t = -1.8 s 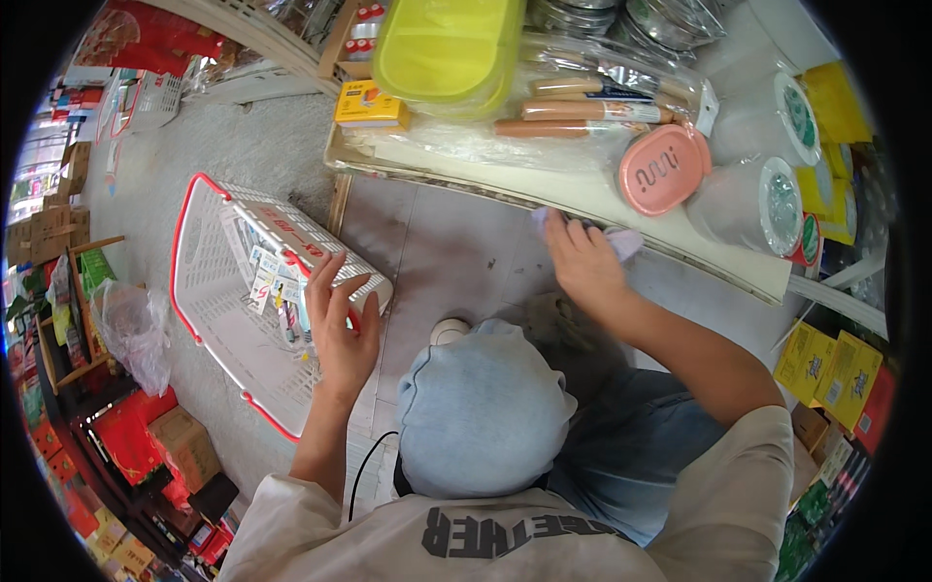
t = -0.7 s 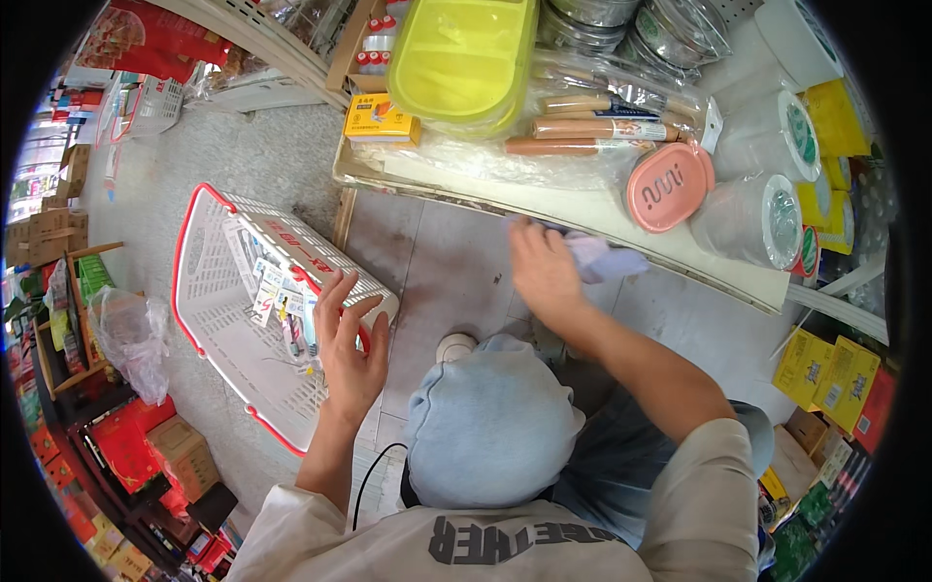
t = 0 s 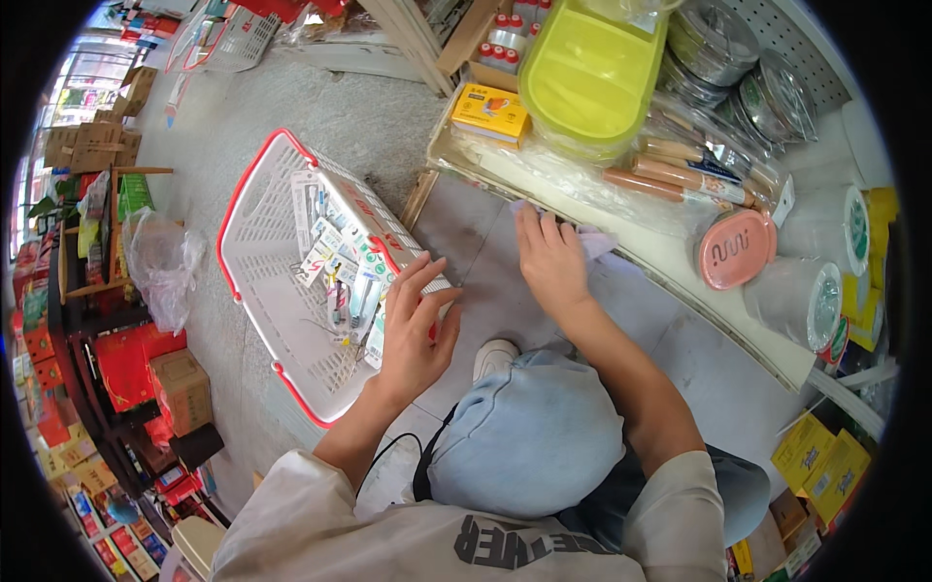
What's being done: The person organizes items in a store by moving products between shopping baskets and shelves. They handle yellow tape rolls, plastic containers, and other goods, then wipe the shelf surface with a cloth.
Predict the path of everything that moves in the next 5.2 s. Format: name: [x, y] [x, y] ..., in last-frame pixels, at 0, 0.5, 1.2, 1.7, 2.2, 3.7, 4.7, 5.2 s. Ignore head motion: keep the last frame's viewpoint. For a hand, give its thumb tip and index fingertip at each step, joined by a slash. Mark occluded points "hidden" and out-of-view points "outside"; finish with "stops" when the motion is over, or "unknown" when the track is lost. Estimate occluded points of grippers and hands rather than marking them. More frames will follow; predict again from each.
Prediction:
light purple cloth: [591, 243] [702, 322] [764, 406] [762, 416] [764, 412] [414, 143] [461, 162] [455, 175]
left hand: [453, 312]/[458, 295] [454, 312]/[459, 296] [504, 199]/[462, 186] [472, 158]/[448, 154] [479, 154]/[459, 152] [505, 311]/[498, 279] [301, 382]/[293, 362] [289, 343]/[282, 334]
right hand: [531, 248]/[526, 213] [658, 319]/[657, 284] [771, 400]/[769, 395] [772, 412]/[767, 396] [769, 408]/[763, 389] [429, 124]/[405, 111] [430, 133]/[431, 126] [423, 158]/[407, 147]

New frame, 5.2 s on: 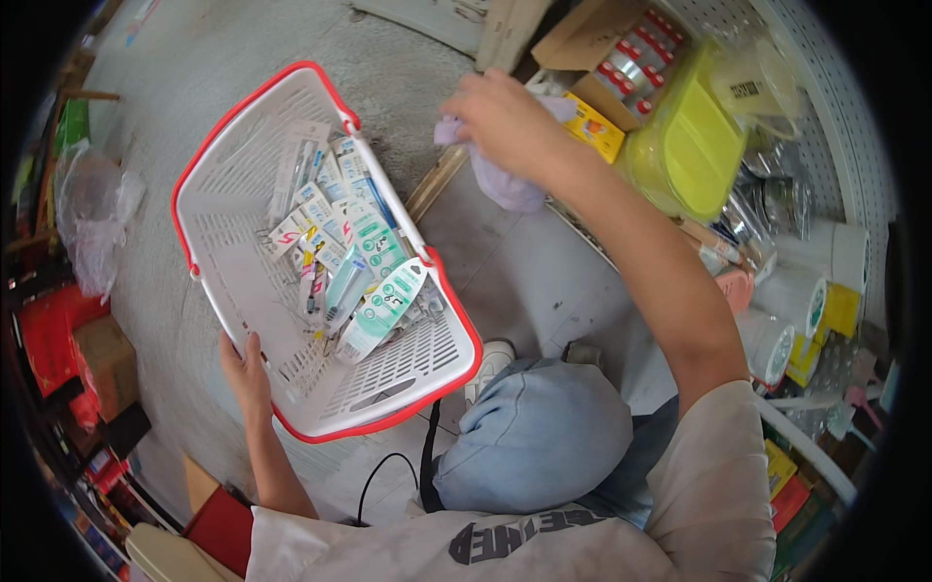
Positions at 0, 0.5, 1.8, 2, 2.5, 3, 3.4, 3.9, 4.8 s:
light purple cloth: [502, 175] [619, 312] [716, 398] [680, 360] [708, 410] [708, 407] [703, 405] [681, 448] [704, 402]
left hand: [252, 335]/[240, 320] [240, 322]/[231, 310] [265, 235]/[233, 206] [420, 251]/[411, 201] [432, 270]/[431, 225] [426, 253]/[424, 215] [412, 257]/[406, 217] [453, 231]/[442, 182] [488, 230]/[481, 182]
right hand: [471, 145]/[452, 127] [561, 316]/[559, 292] [701, 417]/[710, 406] [666, 381]/[676, 361] [710, 422]/[722, 407] [711, 418]/[723, 414] [709, 416]/[722, 407] [694, 460]/[698, 448] [720, 404]/[719, 401]

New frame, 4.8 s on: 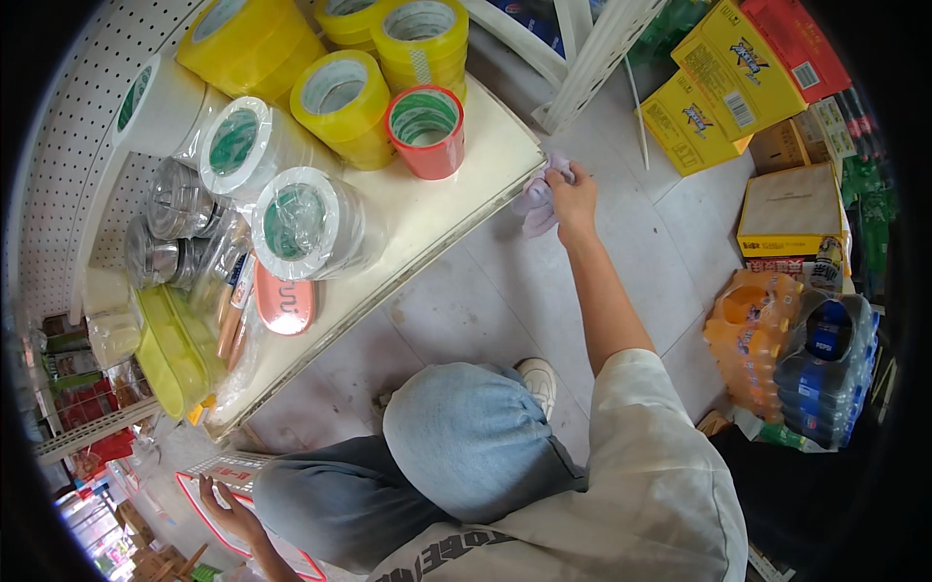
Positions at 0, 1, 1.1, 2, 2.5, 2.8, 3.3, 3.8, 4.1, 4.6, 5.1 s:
light purple cloth: [540, 199] [497, 216] [503, 210] [576, 208] [426, 309] [446, 300] [398, 331] [399, 320] [445, 286] [597, 181] [579, 191]
left hand: [216, 486]/[204, 477] [222, 484]/[213, 477] [222, 484]/[213, 477] [233, 492]/[224, 486] [247, 492]/[238, 486] [245, 484]/[236, 478] [251, 480]/[242, 475] stops
right hand: [551, 170]/[553, 164] [502, 243]/[488, 218] [512, 233]/[493, 212] [589, 194]/[585, 169] [446, 274]/[438, 274] [461, 258]/[454, 271] [401, 286]/[398, 296] [407, 274]/[410, 289] [462, 227]/[466, 242] [614, 143]/[621, 161] [603, 152]/[592, 156]

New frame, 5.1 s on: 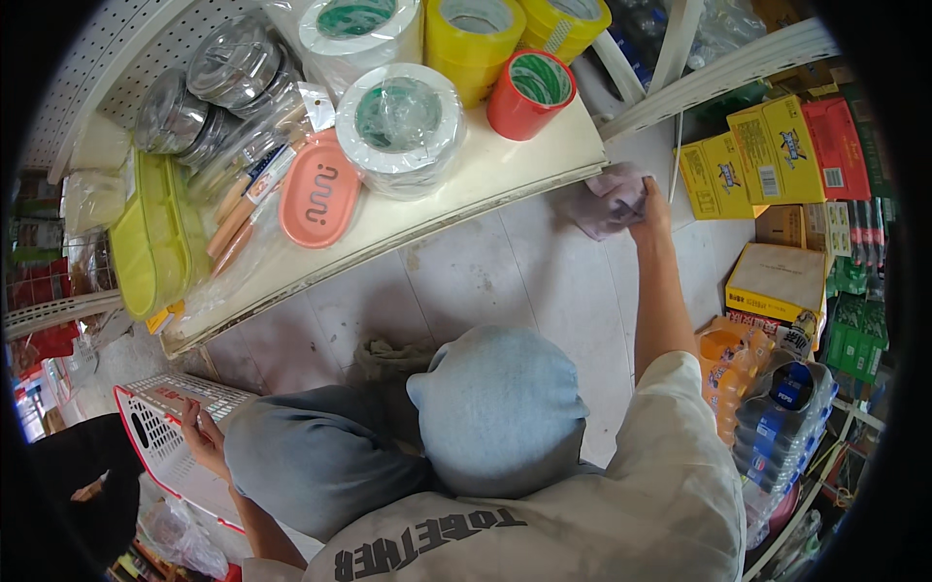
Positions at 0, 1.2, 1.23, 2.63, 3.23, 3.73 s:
light purple cloth: [609, 201] [542, 220] [527, 225] hidden [393, 402] [393, 402]
yellowish clear tape roll: hidden hidden hidden [201, 476] [536, 170] [503, 149]
left hand: [201, 413]/[195, 405] [214, 415]/[202, 407] [214, 416]/[201, 409] [209, 532]/[179, 467] [191, 498]/[140, 330] [161, 562]/[144, 477]
right hand: [645, 174]/[633, 174] [565, 191]/[561, 189] [545, 201]/[539, 197] [256, 485]/[178, 396] [593, 174]/[556, 143] [530, 129]/[519, 140]

